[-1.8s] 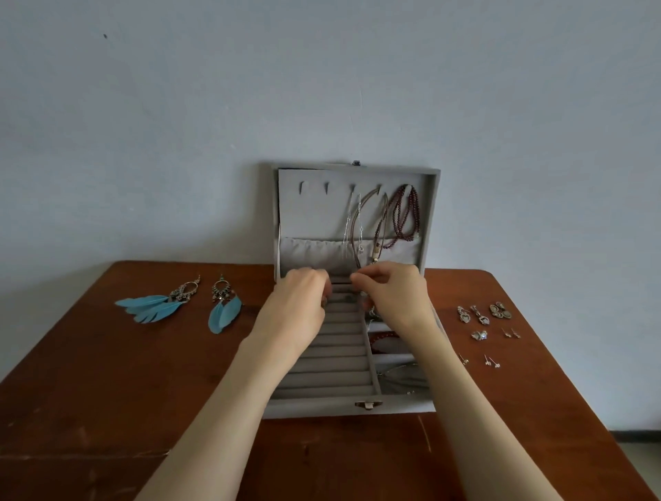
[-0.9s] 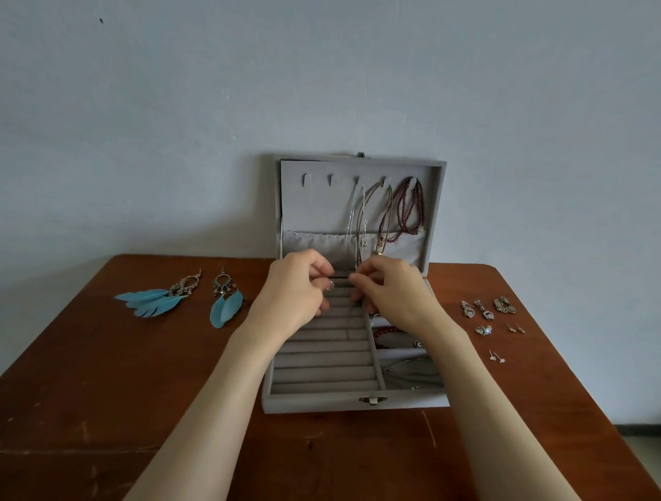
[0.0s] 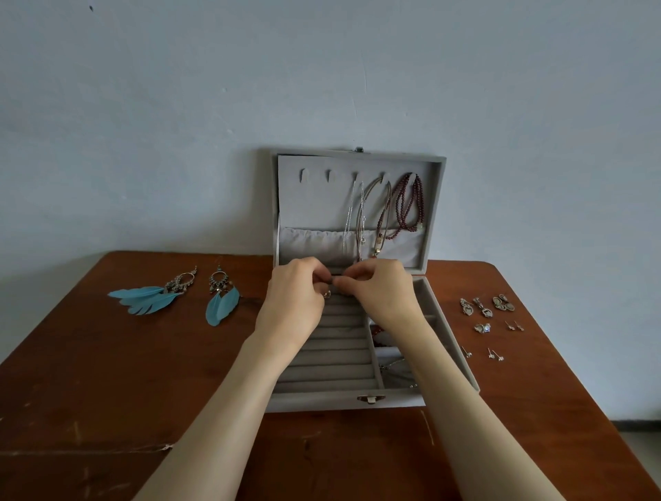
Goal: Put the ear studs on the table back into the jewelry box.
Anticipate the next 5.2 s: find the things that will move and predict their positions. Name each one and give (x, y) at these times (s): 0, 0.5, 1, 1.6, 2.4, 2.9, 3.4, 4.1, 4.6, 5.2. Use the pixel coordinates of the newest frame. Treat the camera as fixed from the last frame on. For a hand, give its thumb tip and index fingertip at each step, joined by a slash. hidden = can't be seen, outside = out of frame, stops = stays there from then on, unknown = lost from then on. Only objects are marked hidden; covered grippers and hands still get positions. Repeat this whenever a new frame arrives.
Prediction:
small silver ball stud: (499, 356) (499, 356) (500, 357) (502, 357) hidden hidden hidden (291, 304) stops
left hand: (323, 278)/(331, 270) (319, 278)/(330, 270) (360, 271)/(367, 246) (484, 333)/(477, 328) (503, 336)/(497, 335) (309, 286)/(320, 294) (290, 284)/(291, 279) (278, 265)/(284, 263) (279, 276)/(279, 265) (281, 264)/(279, 250)
right hand: (334, 276)/(339, 275) (343, 284)/(335, 282) (395, 264)/(388, 261) (496, 355)/(494, 348) (508, 337)/(497, 340) (415, 310)/(411, 318) (312, 298)/(322, 298) (293, 299)/(301, 298) (296, 301)/(305, 297) (307, 277)/(319, 292)

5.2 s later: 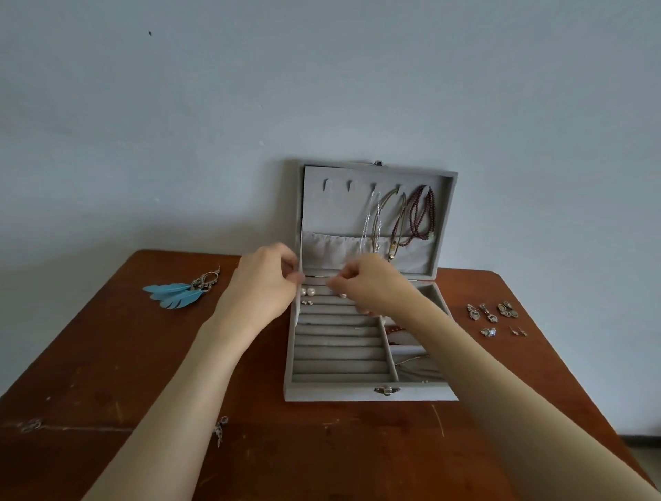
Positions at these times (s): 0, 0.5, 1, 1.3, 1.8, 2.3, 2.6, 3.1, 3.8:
tiny silver stud: hidden (485, 355) (483, 359) hidden hidden hidden (422, 314) (346, 287) (335, 300)
left hand: (303, 266)/(301, 253) (475, 328)/(471, 307) (479, 324)/(469, 319) (483, 331)/(465, 318) (469, 343)/(460, 334) (468, 313)/(461, 317) (342, 289)/(339, 295) (331, 296)/(331, 298) (326, 287)/(317, 281)
right hand: (326, 278)/(336, 293) (504, 329)/(496, 327) (470, 351)/(462, 345) (485, 345)/(486, 349) (510, 331)/(501, 332) (491, 330)/(480, 325) (412, 310)/(411, 311) (344, 286)/(343, 287) (340, 303)/(345, 299)

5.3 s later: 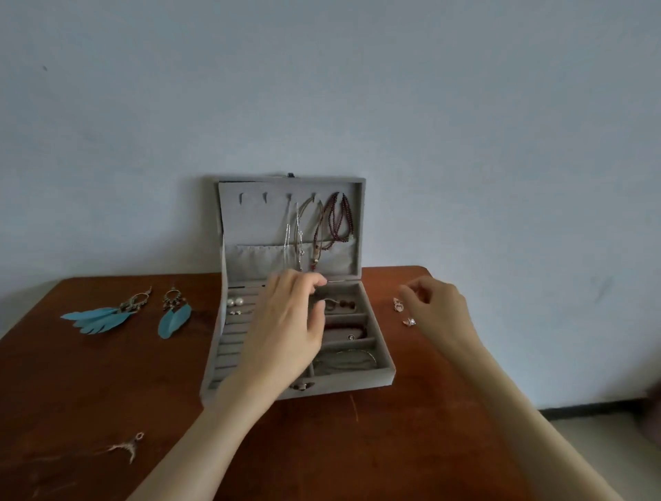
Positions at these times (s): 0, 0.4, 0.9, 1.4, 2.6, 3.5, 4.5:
crystal stud earring: (406, 322) (373, 317) (327, 309) (276, 300) (278, 308) (276, 308) (288, 307)
crystal stud earring: (412, 321) (412, 319) (417, 321) (338, 302) (286, 308) (290, 307) hidden
left hand: (322, 304)/(322, 283) (405, 309)/(403, 291) (414, 308)/(407, 306) (274, 294)/(272, 298) (269, 296)/(277, 279) (269, 294)/(276, 282) (290, 285)/(294, 280)
right hand: (398, 284)/(396, 292) (415, 313)/(403, 302) (419, 314)/(412, 313) (341, 296)/(333, 295) (288, 301)/(292, 301) (294, 294)/(292, 297) (314, 293)/(296, 294)

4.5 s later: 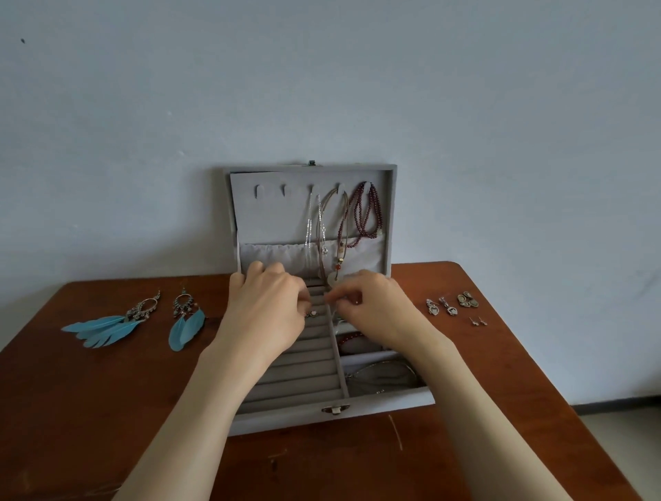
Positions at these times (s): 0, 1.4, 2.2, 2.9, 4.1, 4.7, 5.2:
small dark metal stud: (474, 322) hidden (251, 324) hidden hidden hidden (245, 333)
small dark metal stud: (483, 322) (515, 325) (284, 316) (268, 318) (246, 333) stops
silver drop earring: (433, 307) hidden hidden hidden hidden hidden (421, 301)
left hand: (313, 289)/(316, 282) (476, 304)/(472, 303) (248, 318)/(254, 310) (244, 313)/(246, 301) (217, 303)/(235, 295) (304, 293)/(311, 277) (429, 291)/(429, 278)
right hand: (340, 297)/(319, 298) (502, 308)/(494, 310) (284, 307)/(284, 308) (264, 308)/(264, 315) (244, 317)/(253, 320) (374, 289)/(372, 292) (450, 297)/(443, 287)

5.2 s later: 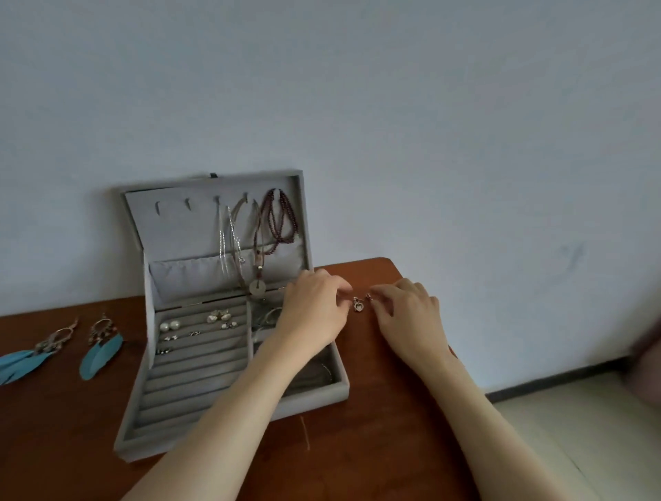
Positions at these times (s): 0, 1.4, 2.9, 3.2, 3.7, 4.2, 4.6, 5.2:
silver drop earring: (344, 300) (237, 318) (178, 342) (174, 342) (177, 353) (184, 367) (186, 358) (187, 356)
silver drop earring: (358, 304) (301, 321) (212, 329) (202, 330) (212, 344) (210, 350) (209, 351) (208, 359)
left hand: (351, 289)/(353, 276) (240, 314)/(249, 300) (183, 326)/(186, 313) (180, 326)/(187, 313) (177, 328)/(190, 322) (180, 340)/(195, 335) (184, 334)/(198, 328) (186, 330)/(200, 321)
right hand: (374, 293)/(370, 284) (301, 316)/(302, 308) (215, 315)/(206, 317) (206, 316)/(189, 320) (210, 322)/(202, 323) (219, 342)/(209, 335) (220, 344)/(218, 336) (219, 344)/(214, 339)

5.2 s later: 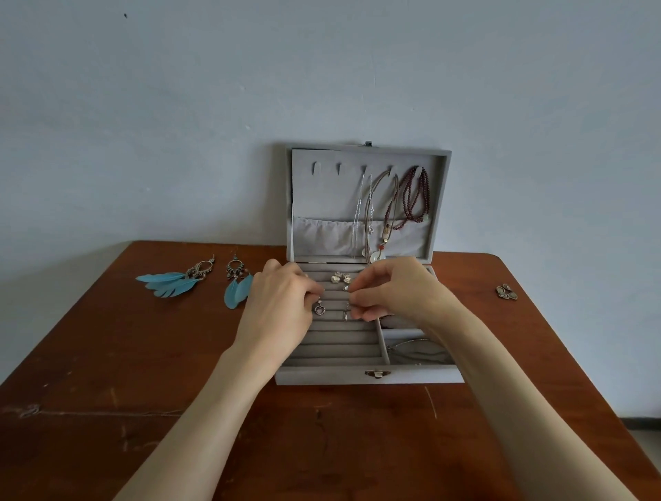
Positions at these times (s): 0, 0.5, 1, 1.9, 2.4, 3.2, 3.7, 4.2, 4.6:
silver drop earring: (347, 314) (335, 315) (330, 306) stops
ornate gold earring: (502, 292) (502, 292) (502, 292) (502, 292) (506, 288) (462, 273) (352, 285) (340, 293) (345, 300)
ornate gold earring: (511, 293) (511, 293) (511, 293) (511, 293) (509, 289) (491, 283) (396, 309) (369, 302) (359, 298)
left hand: (317, 284)/(327, 279) (298, 270)/(287, 258) (291, 270)/(288, 256) (468, 289)/(469, 265) (518, 288)/(515, 279) (482, 255)/(480, 259) (357, 277)/(359, 265) (343, 287)/(348, 276) (343, 284)/(350, 274)
right hand: (353, 303)/(351, 297) (339, 295)/(335, 296) (327, 291)/(331, 293) (537, 286)/(520, 279) (516, 279)/(502, 277) (493, 270)/(495, 270) (397, 299)/(399, 293) (371, 291)/(373, 287) (366, 284)/(361, 283)

